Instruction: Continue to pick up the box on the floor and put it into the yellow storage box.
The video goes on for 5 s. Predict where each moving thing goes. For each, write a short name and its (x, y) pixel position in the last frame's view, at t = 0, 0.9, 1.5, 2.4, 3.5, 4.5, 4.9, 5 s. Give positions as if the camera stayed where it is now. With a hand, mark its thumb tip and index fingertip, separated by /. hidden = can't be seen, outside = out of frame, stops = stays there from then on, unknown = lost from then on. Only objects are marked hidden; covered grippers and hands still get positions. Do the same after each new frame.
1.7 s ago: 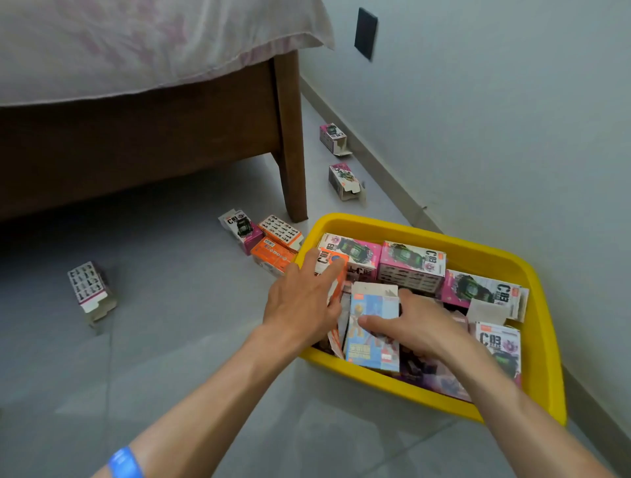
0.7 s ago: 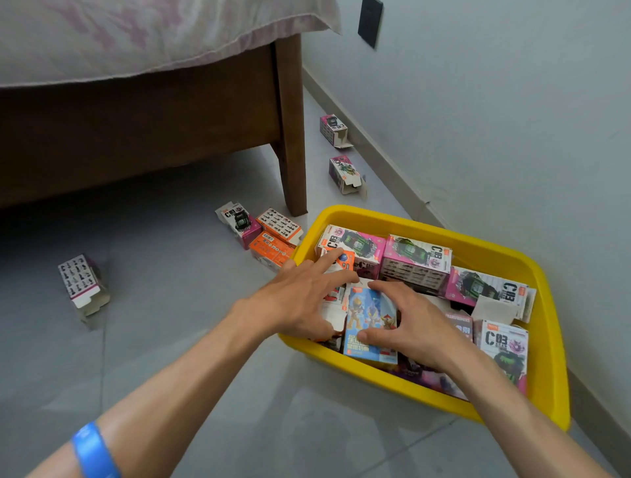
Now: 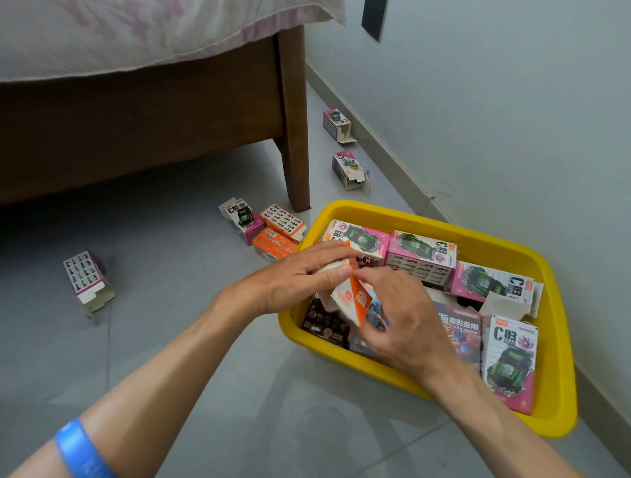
orange and white C01 toy box: (349, 294) (335, 281) (334, 278) (317, 330) stops
pink and white C03 toy box: (86, 277) (86, 277) (86, 277) (86, 277) (112, 273) (259, 187) (450, 316) (450, 332)
orange and white C01 toy box: (275, 244) (275, 244) (275, 244) (275, 244) (215, 280) (308, 192) (479, 275) (477, 298)
left hand: (350, 263)/(362, 246) (333, 310)/(355, 263) (340, 310)/(351, 284) (277, 300)/(275, 303) (127, 293)/(97, 277) (251, 248)/(233, 170) (417, 375)/(449, 300) (441, 402)/(459, 340)
right hand: (348, 310)/(356, 276) (355, 323)/(347, 313) (330, 309)/(342, 292) (273, 279)/(281, 278) (213, 292)/(233, 264) (310, 212)/(342, 191) (470, 289)/(485, 255) (461, 309)/(483, 267)

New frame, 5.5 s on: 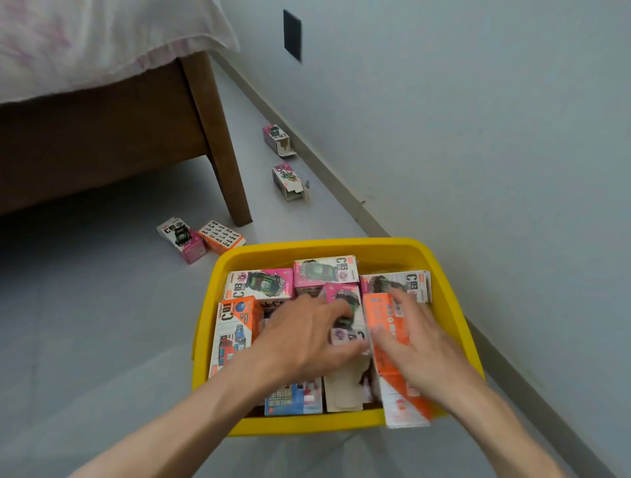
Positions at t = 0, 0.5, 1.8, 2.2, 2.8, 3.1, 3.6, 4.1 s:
pink and white C03 toy box: (345, 315) (330, 322) (333, 316) (326, 313) (342, 322) stops
orange and white C01 toy box: (387, 337) (369, 333) (374, 336) (365, 336) (374, 328) (391, 336) stops
left hand: (361, 341)/(346, 308) (346, 341)/(345, 288) (341, 375)/(347, 287) (342, 369)/(342, 284) (312, 279)/(307, 259) (214, 241)/(210, 230) (178, 258)/(179, 237) (196, 262)/(199, 229)
right hand: (369, 328)/(387, 285) (348, 329)/(372, 282) (355, 402)/(378, 298) (367, 415)/(367, 307) (352, 337)/(342, 289) (265, 247)/(262, 235) (219, 238)/(225, 232) (219, 245)/(219, 215)

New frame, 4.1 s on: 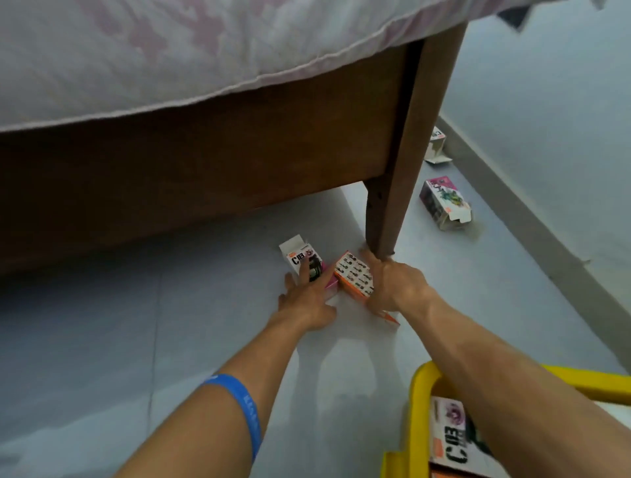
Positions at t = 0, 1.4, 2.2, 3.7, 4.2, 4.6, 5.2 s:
pink and white C03 toy box: (309, 265) outside outside hidden outside outside outside
orange and white C01 toy box: (357, 277) outside outside stops
left hand: (331, 310)/(336, 263) outside outside outside outside outside outside
right hand: (364, 295)/(364, 249) outside outside outside outside outside outside

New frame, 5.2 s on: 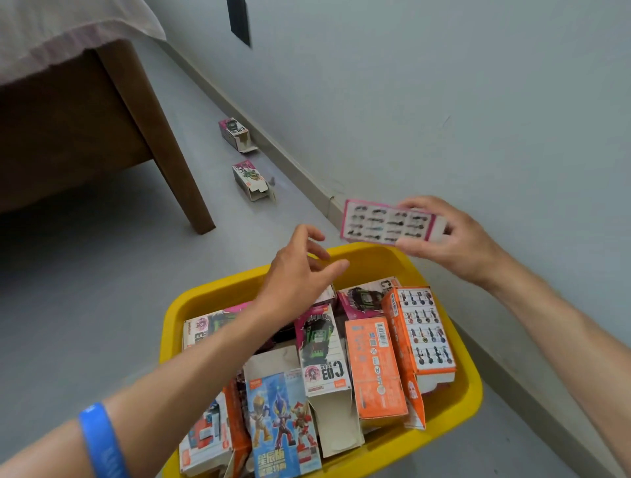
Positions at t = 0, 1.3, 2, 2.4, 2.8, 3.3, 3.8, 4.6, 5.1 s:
pink and white C03 toy box: (388, 224) (383, 289) (374, 294) (371, 294) (370, 290) (363, 298) (365, 306) (383, 292) (365, 295)
left hand: (348, 262)/(330, 242) (356, 319)/(363, 314) (366, 306)/(381, 259) (352, 286)/(377, 267) (370, 283)/(371, 263) (376, 299)/(370, 274) (388, 330)/(385, 251) (347, 290)/(350, 275) (326, 285)/(337, 283)
right hand: (395, 242)/(398, 208) (386, 331)/(355, 260) (395, 297)/(383, 282) (399, 305)/(394, 307) (383, 283)/(387, 268) (374, 314)/(383, 316) (378, 304)/(382, 306) (385, 282)/(404, 285) (385, 281)/(389, 288)

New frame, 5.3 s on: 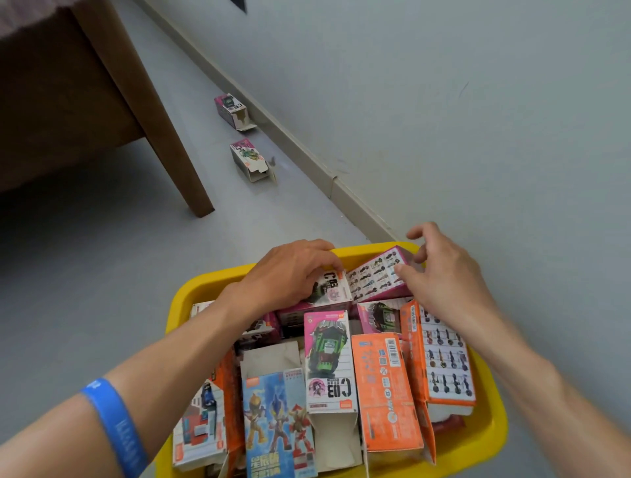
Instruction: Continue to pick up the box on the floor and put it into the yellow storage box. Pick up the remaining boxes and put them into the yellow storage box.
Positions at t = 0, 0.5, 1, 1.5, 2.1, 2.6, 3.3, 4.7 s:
yellow plastic storage box: (330, 369) (330, 369) (330, 369) (330, 369) (290, 316) (259, 309) (130, 309) (130, 309)
pink and white C03 toy box: (380, 275) (375, 269) (375, 266) (378, 269) (101, 217) stops
orange and white C01 toy box: (440, 355) (440, 355) (440, 355) (440, 355) (382, 255) (208, 250) stops
pink and white C03 toy box: (249, 160) (249, 160) (249, 160) (249, 160) (249, 160) (249, 160) hidden (243, 139)
left hand: (325, 266)/(343, 268) (321, 264)/(339, 262) (322, 265)/(337, 257) (317, 261)/(345, 254) (250, 220)/(274, 211) (192, 247)/(210, 226) (179, 143)/(193, 100) (229, 151)/(237, 119)
right hand: (396, 261)/(398, 246) (393, 269)/(386, 253) (394, 253)/(392, 237) (397, 266)/(393, 245) (389, 291)/(394, 244) (367, 251)/(364, 234) (230, 169)/(234, 139) (256, 132)/(260, 139)

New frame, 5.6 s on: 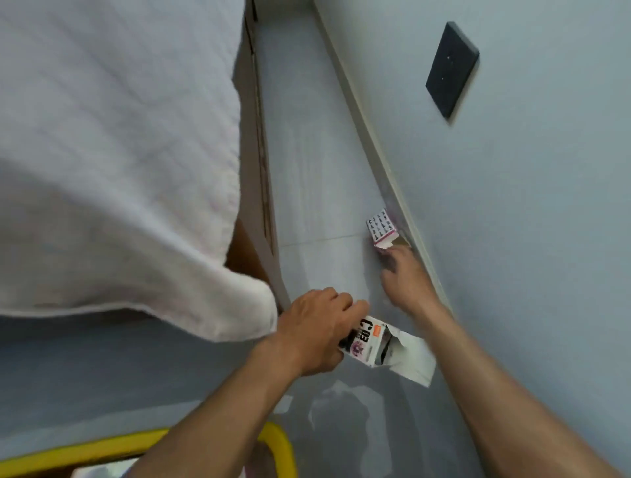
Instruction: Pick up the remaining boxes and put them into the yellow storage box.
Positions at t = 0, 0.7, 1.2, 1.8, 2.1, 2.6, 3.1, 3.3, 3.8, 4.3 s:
pink and white C03 toy box: (367, 341) outside outside outside outside outside stops
pink and white C03 toy box: (384, 231) outside outside outside outside outside outside outside outside outside
left hand: (345, 340)/(363, 308) outside outside outside outside outside outside outside outside outside
right hand: (392, 271)/(384, 252) outside outside outside outside outside outside outside outside outside

